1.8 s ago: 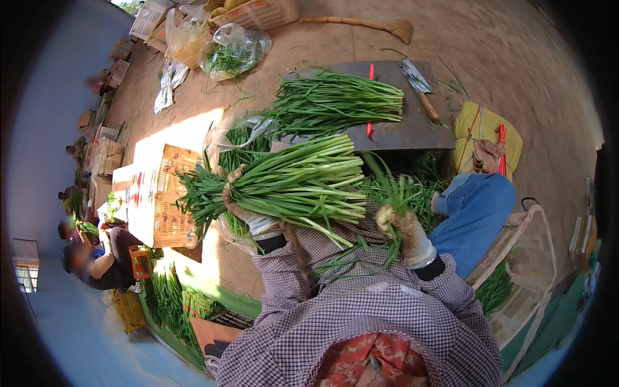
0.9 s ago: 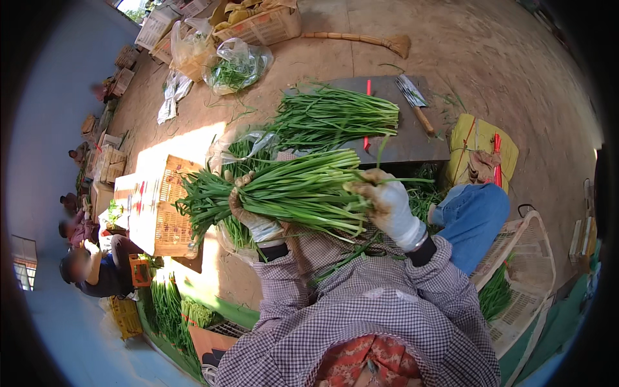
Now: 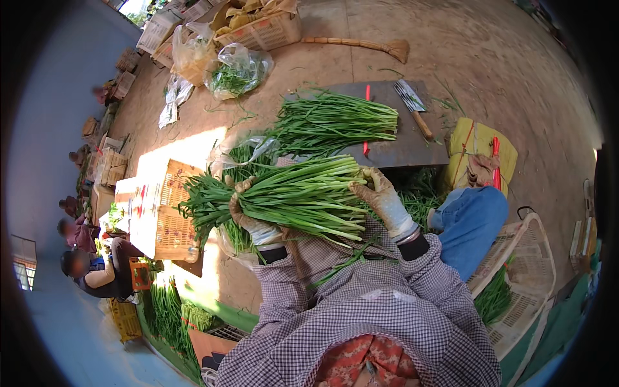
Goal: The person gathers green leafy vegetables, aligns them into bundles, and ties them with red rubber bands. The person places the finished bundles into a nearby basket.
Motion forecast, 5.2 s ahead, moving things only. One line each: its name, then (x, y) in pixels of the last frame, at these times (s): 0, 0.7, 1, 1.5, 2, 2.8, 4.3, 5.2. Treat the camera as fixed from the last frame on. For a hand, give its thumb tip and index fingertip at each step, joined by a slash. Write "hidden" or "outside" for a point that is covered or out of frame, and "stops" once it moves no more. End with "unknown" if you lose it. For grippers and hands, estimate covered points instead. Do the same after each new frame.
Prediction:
left hand: (237, 195)/(234, 176) (237, 199)/(240, 190) (237, 200)/(236, 180) (237, 202)/(234, 178) (235, 199)/(239, 194) (232, 206)/(225, 176) (231, 209)/(230, 196) (230, 211)/(227, 190)
right hand: (354, 189)/(356, 174) (342, 197)/(347, 174) (379, 186)/(371, 184) (356, 192)/(349, 185) (347, 195)/(351, 190) (356, 189)/(355, 187) (389, 182)/(389, 171) (355, 195)/(357, 180)

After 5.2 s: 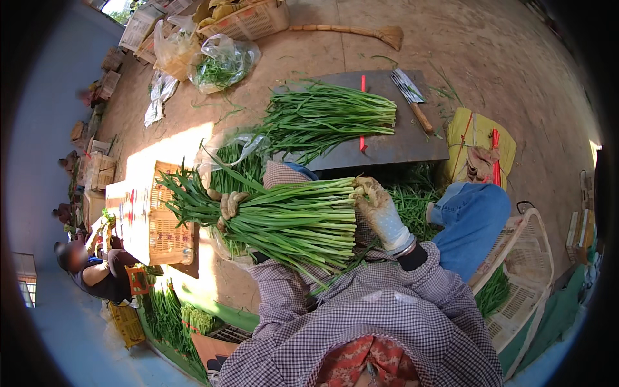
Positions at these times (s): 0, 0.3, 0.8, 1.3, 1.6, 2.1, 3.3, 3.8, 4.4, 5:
bunch of green garlic chives: (268, 216) (268, 220) (271, 211) (269, 203) (267, 197) (266, 185) (265, 169) (267, 176) (269, 177) (265, 179)
left hand: (220, 223)/(215, 202) (219, 222)/(212, 197) (223, 208)/(218, 182) (223, 200)/(225, 193) (223, 194)/(228, 185) (218, 190)/(226, 177) (219, 190)/(228, 176) (222, 196)/(228, 182) stops
right hand: (354, 200)/(355, 183) (397, 207)/(402, 185) (369, 213)/(361, 208) (344, 228)/(337, 214) (385, 203)/(379, 200) (361, 209)/(365, 199) (359, 191)/(358, 181) (438, 156)/(428, 159) (393, 198)/(397, 189) (326, 171)/(338, 169)

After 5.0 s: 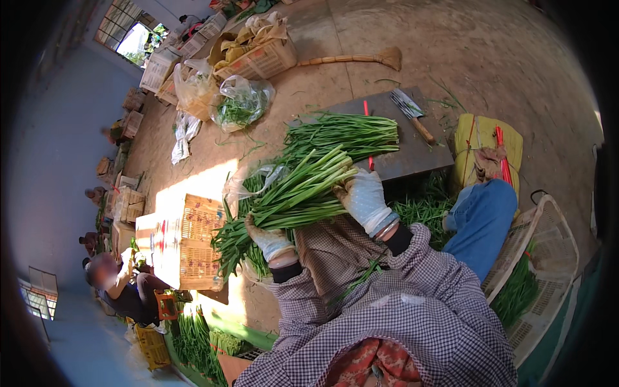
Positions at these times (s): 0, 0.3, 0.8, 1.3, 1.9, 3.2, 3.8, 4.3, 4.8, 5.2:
bunch of green garlic chives: (285, 200) (286, 198) (289, 198) (289, 200) (290, 199) (291, 205) (293, 207) (289, 212) stops
left hand: (248, 215)/(255, 202) (250, 215)/(257, 202) (251, 214)/(258, 202) (266, 211)/(256, 203) (263, 213)/(256, 204) (252, 212)/(258, 201) (252, 213)/(257, 201) (250, 215)/(252, 202) (248, 220)/(251, 214) (249, 222)/(249, 208)
right hand: (336, 188)/(347, 185) (337, 183)/(342, 180) (337, 185)/(335, 180) (332, 190)/(327, 185) (334, 182)/(332, 174) (355, 188)/(345, 177) (359, 174)/(359, 167) (340, 193)/(340, 183) (374, 188)/(372, 187) (372, 209)/(370, 208)

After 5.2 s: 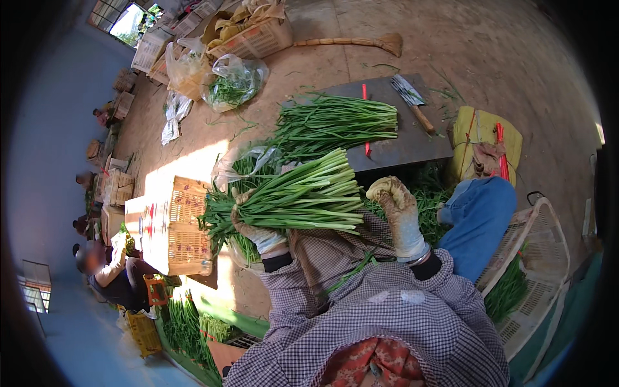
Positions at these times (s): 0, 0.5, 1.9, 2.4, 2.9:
left hand: (238, 208)/(238, 192) (240, 208)/(239, 189) (243, 202)/(248, 186) (242, 200)/(246, 184) (238, 201)/(244, 179)
right hand: (370, 199)/(367, 197) (350, 202)/(345, 178) (357, 200)/(355, 192) (352, 208)/(353, 191) (401, 217)/(399, 215)

